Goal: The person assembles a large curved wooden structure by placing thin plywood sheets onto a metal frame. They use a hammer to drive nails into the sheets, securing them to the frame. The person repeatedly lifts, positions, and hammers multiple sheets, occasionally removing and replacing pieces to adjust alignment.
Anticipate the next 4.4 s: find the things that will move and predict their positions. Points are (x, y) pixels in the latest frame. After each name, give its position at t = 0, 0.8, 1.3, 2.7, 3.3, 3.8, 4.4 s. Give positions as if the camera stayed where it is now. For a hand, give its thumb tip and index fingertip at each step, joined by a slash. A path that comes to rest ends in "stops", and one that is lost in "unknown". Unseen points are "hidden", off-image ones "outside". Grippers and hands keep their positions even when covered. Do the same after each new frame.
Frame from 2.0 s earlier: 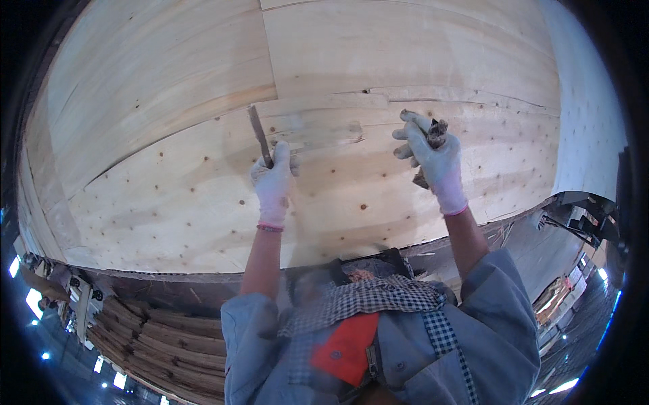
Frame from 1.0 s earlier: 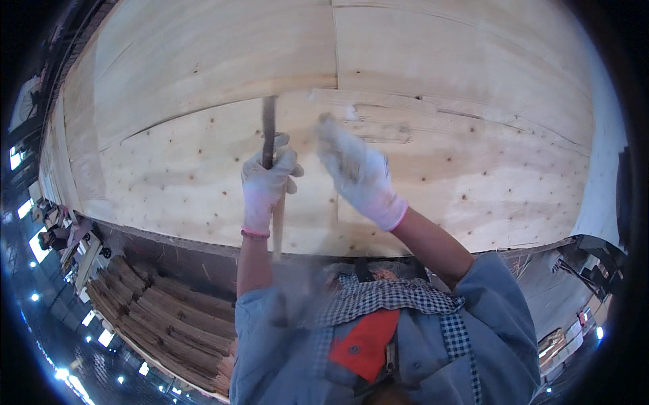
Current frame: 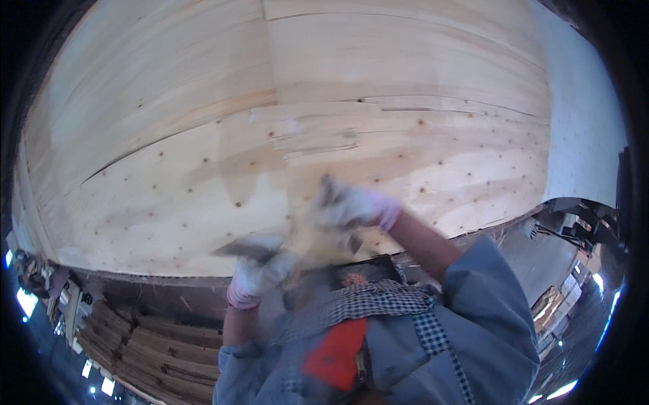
metal knife with wrapped handle: (338, 211) (359, 159) (334, 102) (501, 288) (561, 230) (566, 196) (557, 189)
long narrow veneer strip: (266, 253) (123, 226) (198, 197) (505, 266) (554, 219) (561, 194) (568, 198)
small pale veneer patch: (309, 218) (309, 143) (277, 113) hidden hidden hidden hidden
left hand: (281, 249)/(286, 243) (131, 209)/(137, 189) (202, 188)/(219, 173) (509, 270)/(510, 260) (555, 221)/(552, 219) (562, 194)/(559, 193) (567, 203)/(569, 201)
right hand: (308, 217)/(310, 226) (330, 140)/(331, 152) (300, 123)/(306, 118) (505, 281)/(496, 280) (559, 227)/(555, 229) (565, 197)/(563, 197) (558, 185)/(553, 187)

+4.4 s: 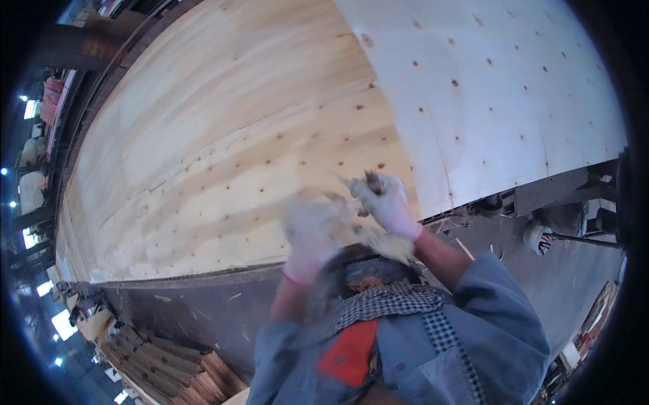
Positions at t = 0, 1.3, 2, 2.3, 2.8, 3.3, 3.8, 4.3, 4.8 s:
metal knife with wrapped handle: (370, 190) (404, 108) (213, 346) (186, 338) (163, 363) (135, 348) (143, 356) (131, 329) (131, 344)
long narrow veneer strip: (322, 205) (279, 279) (219, 347) (195, 341) (163, 367) hidden hidden hidden hidden
left hand: (348, 214)/(348, 208) (293, 266)/(297, 268) (227, 344)/(226, 339) (202, 342)/(201, 339) (170, 372)/(172, 371) (189, 403)/outside (138, 387)/(138, 391) (147, 391)/(150, 396) (150, 396)/(149, 399)
right hand: (356, 183)/(359, 191) (407, 93)/(401, 94) (217, 353)/(209, 341) (192, 345)/(189, 341) (167, 369)/(169, 367) (137, 351)/(139, 353) (145, 358)/(147, 359) (133, 331)/(135, 331) (133, 350)/(137, 347)

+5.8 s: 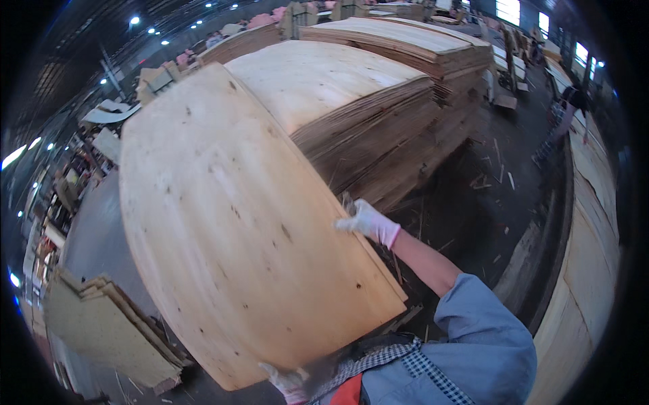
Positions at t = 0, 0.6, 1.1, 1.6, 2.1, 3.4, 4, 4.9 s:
metal knife with wrapped handle: (350, 206) (529, 297) (570, 302) (533, 298) (552, 321) outside outside (485, 401)
veneer sheet with dark streaks: (233, 228) (416, 168) (586, 219) (570, 257) (580, 284) (581, 349) (578, 344) (564, 343)
smooth pale veneer sheet: hidden hidden hidden hidden (581, 219) (600, 266) (600, 266) (583, 241)
left hand: (263, 353)/(269, 337) (420, 253)/(416, 252) (521, 212)/(515, 205) (527, 215)/(519, 221) (528, 254)/(518, 264) (549, 306)/(541, 314) (540, 308)/(531, 313) (548, 201)/(542, 208)
right hand: (331, 227)/(335, 222) (513, 297)/(509, 284) (571, 290)/(565, 296) (536, 287)/(527, 298) (556, 308)/(548, 317) (518, 397)/(518, 400) (507, 399)/(506, 402) (494, 397)/(490, 400)

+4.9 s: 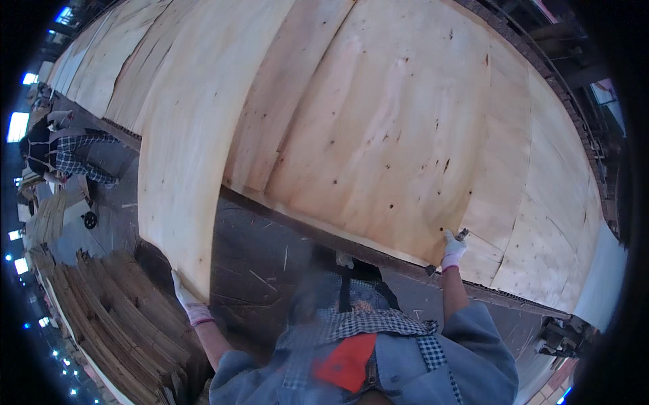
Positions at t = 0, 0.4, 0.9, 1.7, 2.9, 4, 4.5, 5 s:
metal knife with wrapped handle: (448, 251) (452, 247) (469, 223) (474, 247) (427, 327) (495, 313) (506, 304) (499, 308)
veneer sheet with dark streaks: (383, 127) (387, 126) (493, 152) stops
smooth pale veneer sheet: (193, 132) (202, 143) (302, 200) (428, 397) (534, 268) (548, 219) (557, 210) (529, 206)
left hand: (173, 274)/(184, 262) (190, 268)/(202, 261) (303, 298)/(311, 279) (297, 312)/(296, 303) (398, 290)/(397, 278) (422, 277)/(425, 281) (444, 259)/(443, 269) (437, 257)/(435, 259)
right hand: (446, 231)/(448, 232) (449, 229)/(452, 231) (453, 222)/(452, 226) (446, 239)/(440, 223) (439, 325)/(440, 319) (508, 301)/(508, 300) (514, 292)/(513, 291) (514, 291)/(512, 290)

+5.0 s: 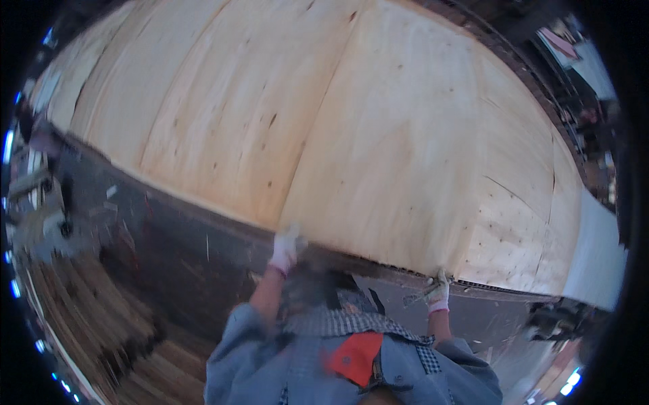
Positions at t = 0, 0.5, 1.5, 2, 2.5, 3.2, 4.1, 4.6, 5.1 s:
metal knife with wrapped handle: (424, 292) (440, 271) (377, 323) (344, 344) (358, 345) hidden outside (454, 346) (418, 235)
smooth pale veneer sheet: (390, 142) outside stops
veneer sheet with large brown knots: hidden hidden outside outside outside outside outside outside (353, 215)
left hand: (296, 224)/(298, 227) (303, 225)/(311, 241) outside outside outside outside outside (345, 394)/(323, 394) (264, 300)/(259, 289)
right hand: (442, 269)/(440, 268) (445, 258)/(439, 256) (338, 329)/(331, 325) (347, 348)/(342, 346) (362, 349)/(357, 349) outside outside (437, 367)/(430, 360) (417, 246)/(421, 244)

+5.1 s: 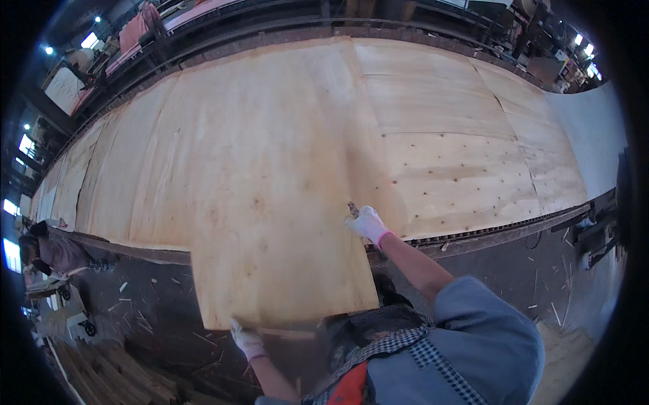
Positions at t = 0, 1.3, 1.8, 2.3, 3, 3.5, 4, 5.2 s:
metal knife with wrapped handle: (354, 212) (525, 182) (526, 160) (519, 167) (485, 222) (460, 207) (540, 172) (554, 261)
veneer sheet with large brown knots: (274, 208) (452, 153) (458, 143) (449, 157) (437, 160) (454, 143) stops
pinkish veneer sheet with small knots: hidden (354, 162) (354, 162) (354, 162) (354, 162) (377, 210) (489, 186) (560, 171)
left hand: (248, 319)/(246, 313) (417, 271)/(416, 268) (435, 241)/(435, 245) (434, 240)/(434, 244) (446, 256)/(442, 267) (404, 303)/(394, 298) (503, 293)/(491, 291) (535, 229)/(526, 229)
right hand: (356, 220)/(365, 219) (515, 185)/(516, 185) (515, 164)/(516, 164) (511, 171)/(509, 171) (472, 227)/(463, 215) (446, 193)/(443, 202) (535, 171)/(529, 167) (556, 254)/(557, 253)

